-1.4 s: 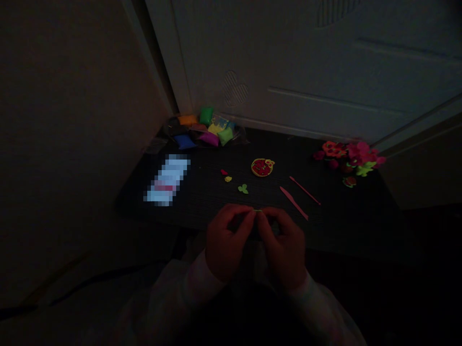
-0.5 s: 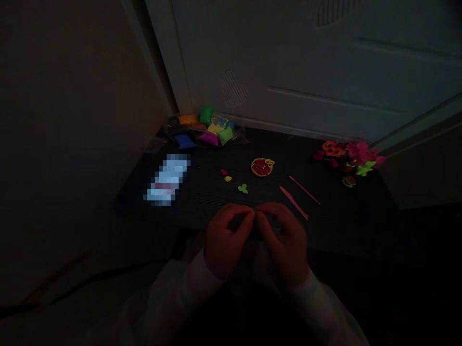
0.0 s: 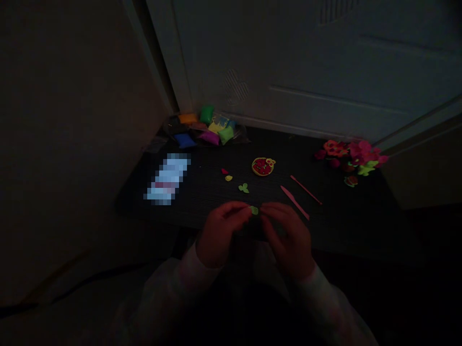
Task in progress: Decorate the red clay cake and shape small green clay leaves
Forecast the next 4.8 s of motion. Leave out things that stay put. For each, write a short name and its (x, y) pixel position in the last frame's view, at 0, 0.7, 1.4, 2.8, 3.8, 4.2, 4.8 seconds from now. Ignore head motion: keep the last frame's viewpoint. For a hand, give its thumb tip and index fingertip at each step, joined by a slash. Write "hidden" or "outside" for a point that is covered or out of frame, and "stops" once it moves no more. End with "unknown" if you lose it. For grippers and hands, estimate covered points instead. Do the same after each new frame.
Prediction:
small green clay leaf piece: (254, 210) (256, 202) (244, 195) (264, 201) hidden hidden (243, 226)
left hand: (252, 209)/(251, 208) (237, 192)/(239, 183) (237, 190)/(239, 183) (236, 202)/(239, 202) (231, 192)/(242, 193) (223, 184)/(250, 179) (234, 193)/(258, 193)
right hand: (265, 221)/(260, 212) (262, 213)/(257, 207) (246, 201)/(244, 201) (274, 202)/(267, 195) (264, 214)/(256, 207) (234, 247)/(230, 224) (246, 245)/(244, 214)

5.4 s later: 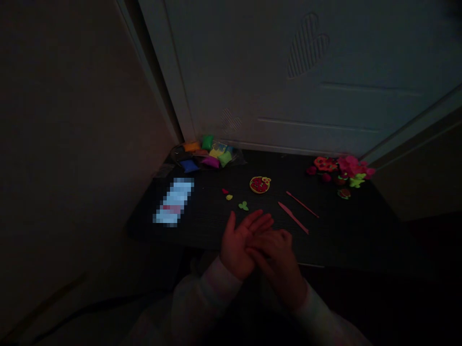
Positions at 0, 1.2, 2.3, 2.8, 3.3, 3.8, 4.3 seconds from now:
left hand: (235, 211)/(261, 212) (223, 207)/(248, 203) (218, 205)/(241, 196) (221, 206)/(246, 199) (194, 203)/(218, 194) (193, 203)/(216, 197) (193, 203)/(216, 198)
right hand: (248, 248)/(246, 249) (239, 272)/(234, 241) (240, 272)/(235, 242) (244, 256)/(238, 246) (267, 228)/(263, 220) (264, 238)/(263, 223) (267, 238)/(266, 223)

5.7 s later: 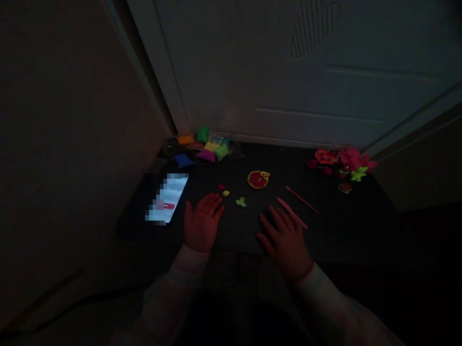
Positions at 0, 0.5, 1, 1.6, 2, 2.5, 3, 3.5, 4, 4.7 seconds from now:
small green clay leaf piece: hidden hidden hidden hidden (259, 221) (260, 220) (261, 219) (262, 218) (265, 215) (270, 212)
right hand: (259, 236)/(259, 220) (259, 240)/(258, 224) (257, 241)/(257, 224) (255, 241)/(254, 223) (260, 237)/(259, 220) (260, 237)/(259, 220) (259, 237)/(258, 221) (263, 234)/(265, 216) (265, 231)/(265, 215) (274, 228)/(271, 213)

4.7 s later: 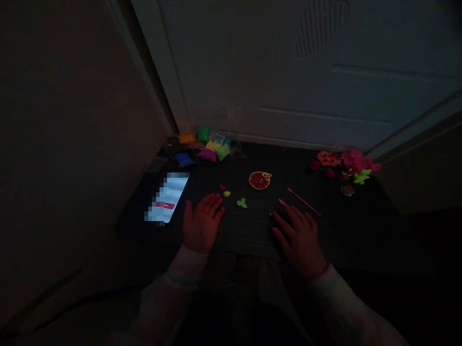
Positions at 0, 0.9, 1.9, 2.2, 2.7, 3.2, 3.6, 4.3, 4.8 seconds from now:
right hand: (275, 230)/(272, 215) (270, 217)/(271, 216) (267, 228)/(268, 214) (268, 228)/(269, 215) (268, 229)/(268, 215) (266, 230)/(267, 215) stops

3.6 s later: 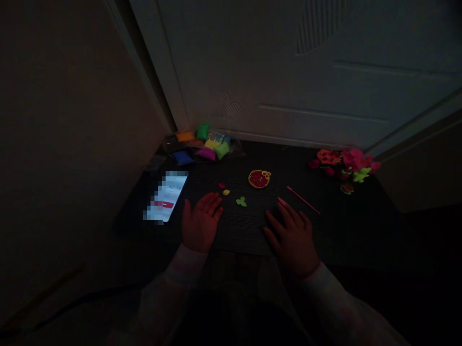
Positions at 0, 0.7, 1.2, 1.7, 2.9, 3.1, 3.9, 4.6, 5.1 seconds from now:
small green clay leaf piece: hidden hidden hidden hidden (275, 234) (274, 238) (270, 238) (270, 247) (269, 242)
left hand: (187, 198)/(211, 194) (187, 199)/(211, 194) (187, 199)/(211, 194) (187, 199)/(211, 194) (265, 233)/(272, 222) (267, 239)/(274, 229) (264, 249)/(267, 247) (262, 254)/(263, 242) (260, 246)/(266, 243)
right hand: (266, 229)/(266, 214) (264, 230)/(265, 214) (263, 230)/(264, 215) (265, 229)/(265, 216) (282, 240)/(272, 234) (280, 244)/(271, 239) (285, 245)/(275, 228) (276, 248)/(272, 247) (269, 250)/(267, 241)

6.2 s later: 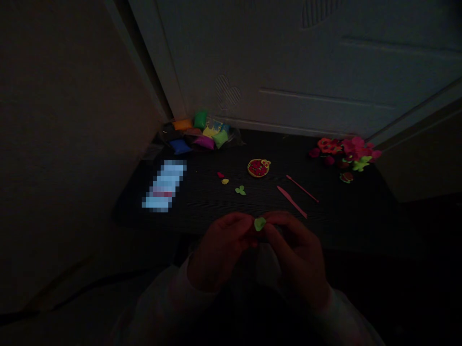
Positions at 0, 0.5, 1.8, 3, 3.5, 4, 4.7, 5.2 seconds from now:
small green clay leaf piece: (259, 224) (251, 212) (238, 197) (237, 198) (239, 198) (239, 197) (240, 203) (242, 204)
left hand: (253, 219)/(254, 221) (248, 210)/(248, 209) (233, 204)/(239, 200) (231, 205)/(237, 199) (235, 204)/(240, 201) (237, 203)/(241, 200) (238, 205)/(239, 200) (238, 206)/(240, 205)
right hand: (264, 228)/(261, 226) (255, 228)/(252, 217) (246, 189)/(244, 185) (243, 190)/(242, 193) (246, 189)/(245, 191) (247, 189)/(246, 186) (248, 208)/(243, 202) (245, 206)/(243, 204)

